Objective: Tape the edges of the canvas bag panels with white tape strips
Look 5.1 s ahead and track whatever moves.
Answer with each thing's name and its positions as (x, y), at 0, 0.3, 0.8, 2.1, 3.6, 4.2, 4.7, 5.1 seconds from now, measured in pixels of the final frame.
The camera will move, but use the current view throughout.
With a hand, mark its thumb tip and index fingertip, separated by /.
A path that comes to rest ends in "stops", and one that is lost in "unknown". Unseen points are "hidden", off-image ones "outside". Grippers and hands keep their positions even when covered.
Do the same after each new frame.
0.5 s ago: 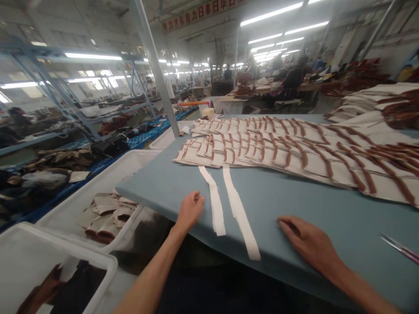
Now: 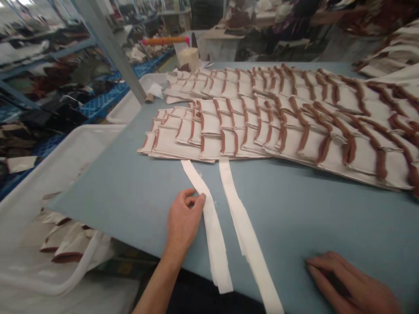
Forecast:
white tape strip bundle: (211, 218) (212, 220) (218, 215) (212, 216) hidden hidden hidden (213, 230)
white tape strip bundle: (244, 229) (244, 229) (244, 229) (267, 228) outside outside outside outside
left hand: (202, 196)/(196, 194) (205, 201)/(204, 203) (213, 209)/(211, 208) (209, 209)/(208, 210) unknown
right hand: (312, 275)/(308, 270) (317, 269)/(313, 269) outside/(294, 301) (275, 242)/(277, 237) outside outside outside outside

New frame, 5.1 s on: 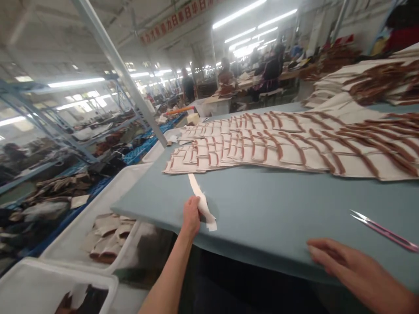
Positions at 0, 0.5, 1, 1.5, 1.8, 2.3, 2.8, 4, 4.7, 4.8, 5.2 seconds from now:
white tape strip bundle: (202, 202) (222, 237) (249, 232) (392, 240) outside outside (417, 251) hidden hidden hidden hidden
pink thread snips: (386, 232) (386, 232) (386, 232) (386, 232) (386, 232) (371, 212) (365, 212) hidden hidden hidden hidden
left hand: (201, 194)/(203, 195) (220, 237)/(221, 244) (250, 245)/(246, 253) (369, 241)/(370, 248) (389, 248)/(385, 253) (381, 249)/(383, 252) (381, 250)/(383, 252) (221, 182)/(229, 182) (180, 159)/(182, 159) (183, 158)/(183, 159) (184, 159)/(185, 161)
right hand: (302, 250)/(303, 249) (231, 211)/(225, 223) (251, 189)/(247, 193) outside outside (369, 213)/(379, 215) (367, 212)/(376, 213) (299, 190)/(298, 185) (222, 154)/(218, 158) stops

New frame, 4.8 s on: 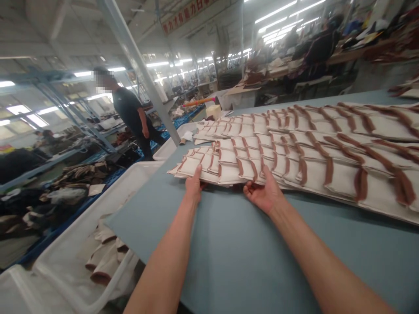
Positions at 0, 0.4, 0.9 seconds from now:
stack of brown-trimmed canvas panels: (223, 164) (221, 165) (210, 179)
left hand: (197, 167)/(198, 167) (199, 167)/(200, 168) (187, 180)/(188, 181)
right hand: (261, 167)/(253, 174) (256, 169)/(251, 172) (248, 182)/(247, 184)

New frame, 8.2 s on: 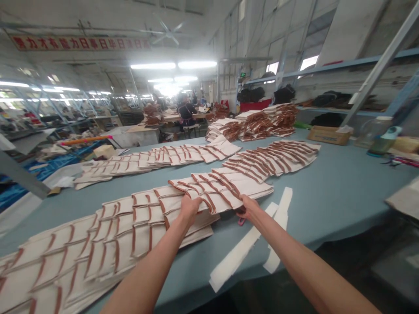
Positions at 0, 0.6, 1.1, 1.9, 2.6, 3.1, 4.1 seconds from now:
white tape strip bundle: (244, 249) (244, 249) (244, 249) (252, 236) (242, 289) outside outside
stack of brown-trimmed canvas panels: (221, 188) (216, 194) (218, 203) stops
left hand: (201, 192)/(199, 192) (191, 200)/(190, 200) unknown
right hand: (238, 192)/(238, 195) (230, 200)/(230, 202) (232, 208)/(232, 211) (251, 295)/(248, 301) (236, 293)/(235, 297) outside outside

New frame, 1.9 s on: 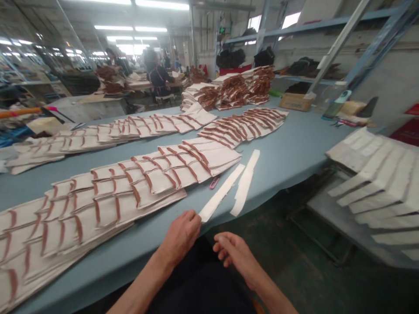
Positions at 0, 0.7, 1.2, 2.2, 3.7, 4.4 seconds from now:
white tape strip bundle: (221, 194) (210, 233) (195, 274) outside outside outside
left hand: (199, 224)/(200, 229) (200, 280)/(201, 276) (178, 275)/(200, 284) outside outside outside
right hand: (214, 235)/(214, 240) (202, 236)/(203, 240) (180, 305)/(190, 270) outside outside outside

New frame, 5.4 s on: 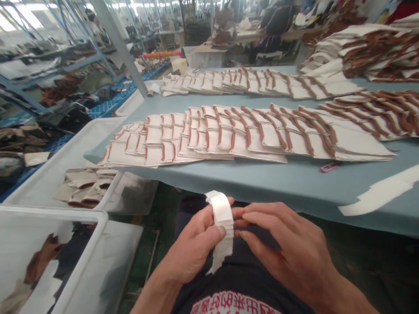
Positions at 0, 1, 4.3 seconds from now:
white tape strip bundle: (223, 222) (218, 231) hidden
left hand: (231, 225)/(236, 203) (226, 230)/(238, 232) unknown
right hand: (248, 227)/(243, 224) (225, 213)/(227, 224) (142, 152)/(134, 142)

